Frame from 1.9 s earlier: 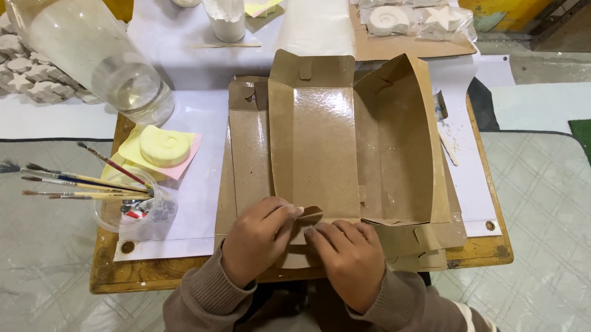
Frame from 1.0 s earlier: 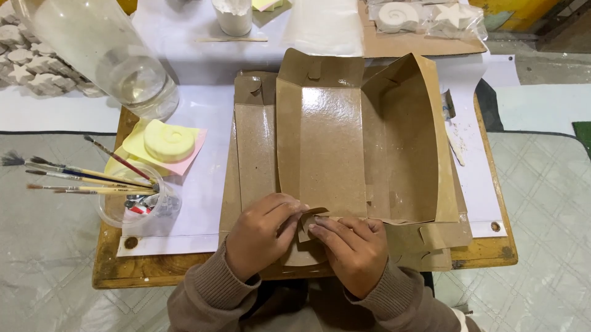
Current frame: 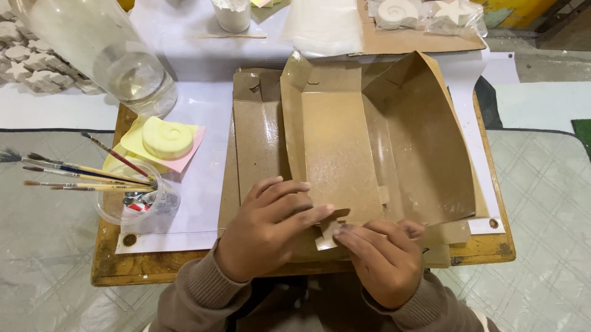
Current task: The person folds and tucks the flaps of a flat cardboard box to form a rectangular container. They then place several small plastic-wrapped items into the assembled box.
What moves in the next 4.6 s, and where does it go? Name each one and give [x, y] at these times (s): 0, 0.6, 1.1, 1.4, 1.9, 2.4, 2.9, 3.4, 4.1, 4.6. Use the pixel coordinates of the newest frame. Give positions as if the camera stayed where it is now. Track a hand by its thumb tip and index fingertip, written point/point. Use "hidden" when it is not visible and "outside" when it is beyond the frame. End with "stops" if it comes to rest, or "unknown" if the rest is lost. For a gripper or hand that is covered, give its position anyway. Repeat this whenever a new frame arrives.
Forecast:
brown cardboard box with lid: [371, 146] [371, 149] [369, 148] [365, 149] [365, 145] [360, 143] [358, 146] [355, 146] [353, 175] [365, 175]
left hand: [307, 216]/[329, 207] [323, 216]/[338, 213] [315, 218]/[324, 218] [310, 219]/[323, 218] [327, 245]/[325, 217] [319, 233]/[313, 218] [313, 235]/[312, 223] [310, 223]/[310, 229] [249, 188]/[225, 162] [258, 241]/[261, 250]
right hand: [345, 231]/[338, 232] [348, 230]/[345, 231] [341, 231]/[338, 231] [338, 232]/[335, 230] [336, 227]/[339, 218] [328, 227]/[325, 216] [328, 233]/[327, 224] [320, 228]/[322, 224] [404, 287]/[391, 289] [486, 147]/[482, 143]

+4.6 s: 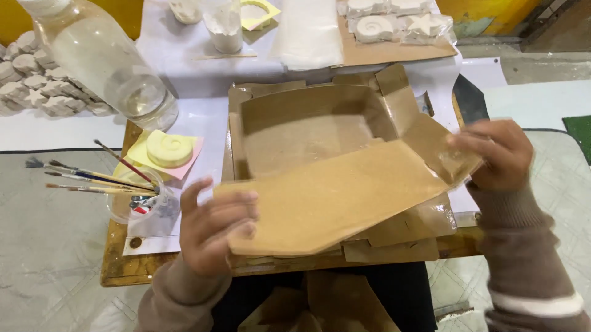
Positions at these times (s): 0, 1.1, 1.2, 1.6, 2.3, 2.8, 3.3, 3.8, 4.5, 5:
brown cardboard box with lid: [342, 171] [314, 125] [308, 131] [314, 132] [314, 131] [315, 135] [318, 134] [317, 133] [315, 133] [314, 127]
left hand: [244, 227]/[247, 236] [364, 241]/[368, 226] [353, 218]/[357, 214] [332, 206]/[335, 202] [337, 202]/[337, 205] [332, 205]/[330, 206] [338, 209]/[335, 208] [333, 216]/[333, 218] [330, 200]/[336, 206] [332, 193]/[340, 193]
right hand: [455, 143]/[452, 139] [400, 99]/[398, 106] [387, 103]/[385, 108] [399, 186]/[382, 160] [340, 206]/[345, 202] [353, 214]/[360, 205] [353, 220]/[353, 218] [346, 231]/[354, 219] [340, 239]/[349, 220] [353, 229]/[346, 216]

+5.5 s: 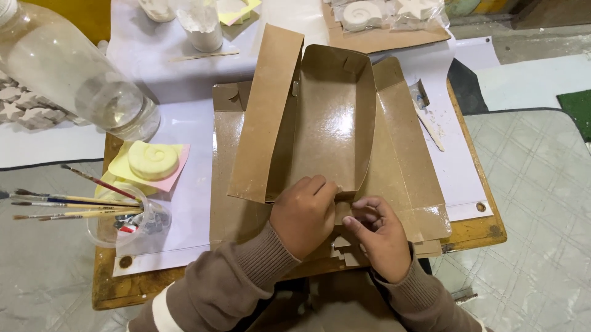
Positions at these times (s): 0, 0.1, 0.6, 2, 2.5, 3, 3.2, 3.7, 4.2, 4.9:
brown cardboard box with lid: [303, 120] [304, 118] [306, 116] [313, 120] [311, 122] [311, 126] [310, 126] [315, 141] [307, 140] [312, 139]
left hand: [329, 196]/[331, 200] [330, 196]/[333, 200] [334, 198]/[340, 193] [350, 210]/[359, 201] [362, 214]/[368, 190] [367, 222]/[365, 198] [359, 215]/[360, 206] [352, 228]/[357, 222] [350, 223]/[355, 220] [346, 219]/[351, 217]
right hand: [346, 220]/[355, 208] [351, 216]/[359, 204] [346, 219]/[367, 194] [356, 216]/[384, 186] [386, 218]/[393, 192] [374, 196]/[371, 198] [377, 194]/[373, 196] [376, 203]/[377, 202] [371, 213]/[371, 214] [368, 208]/[369, 217]

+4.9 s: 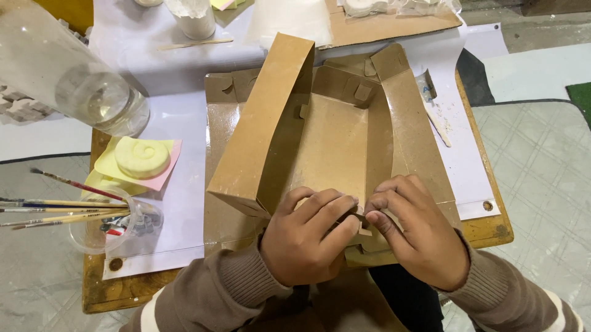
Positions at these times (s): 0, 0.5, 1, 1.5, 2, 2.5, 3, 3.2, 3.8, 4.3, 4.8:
brown cardboard box with lid: [308, 138] [307, 142] [311, 152] [311, 152] [310, 151] [306, 145] [308, 150] [307, 147] [306, 148] [307, 147] [309, 141]
left hand: [345, 228]/[350, 224] [338, 236]/[350, 216] [326, 226]/[324, 243] [337, 228]/[327, 245] [330, 231]/[326, 247] [330, 231]/[326, 244] [342, 237]/[335, 245] [340, 231]/[335, 244] [337, 241]/[349, 232] [346, 234]/[347, 234] [341, 223]/[345, 224]
right hand: [369, 213]/[370, 221] [365, 215]/[366, 219] [354, 228]/[354, 220] [341, 235]/[352, 229] [337, 224]/[356, 229] [341, 263]/[354, 229] [349, 247]/[357, 237] [358, 235]/[354, 222] [352, 225]/[357, 226] [346, 222]/[355, 222] [353, 249]/[363, 219]

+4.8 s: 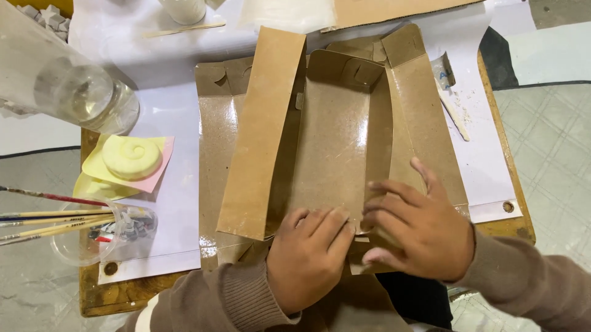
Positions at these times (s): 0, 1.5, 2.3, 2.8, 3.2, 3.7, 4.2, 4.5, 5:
brown cardboard box with lid: [309, 138] [310, 138] [307, 140] [305, 142] [306, 140] [303, 145] [306, 147] [309, 147] [352, 133]
left hand: [344, 231]/[348, 231] [354, 228]/[354, 229] [345, 228]/[350, 221] [334, 232]/[339, 238] [336, 238]/[336, 244] [333, 259]/[334, 265] [337, 248]/[340, 244] [339, 243]/[335, 247] [241, 301]/[230, 292]
right hand: [358, 257]/[369, 223] [359, 244]/[368, 224] [361, 240]/[359, 225] [361, 241]/[360, 231] [364, 235]/[361, 229] [370, 254]/[358, 248] [361, 253]/[355, 244] [356, 252]/[354, 243] [515, 190]/[517, 185]

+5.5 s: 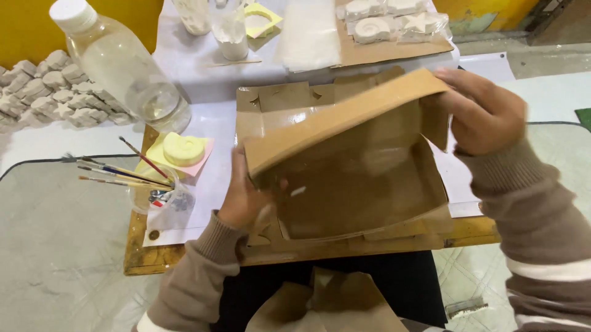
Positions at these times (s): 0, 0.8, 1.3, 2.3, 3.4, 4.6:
brown cardboard box with lid: [351, 161] [322, 134] [319, 134] [320, 137] [322, 134] [322, 133]
plastic-wrapped white plaster star: [418, 25] [418, 25] [418, 25] [413, 29] [426, 31] [282, 166]
left hand: [284, 181]/[253, 138] [278, 148]/[260, 120] [260, 152]/[245, 105] [256, 136]/[259, 115] [261, 135]/[257, 109] [262, 130]/[252, 101]
right hand: [451, 90]/[434, 92] [383, 114]/[373, 100] [375, 131]/[371, 101] [402, 25]/[436, 27] [420, 19]/[435, 24] [270, 162]/[281, 151]

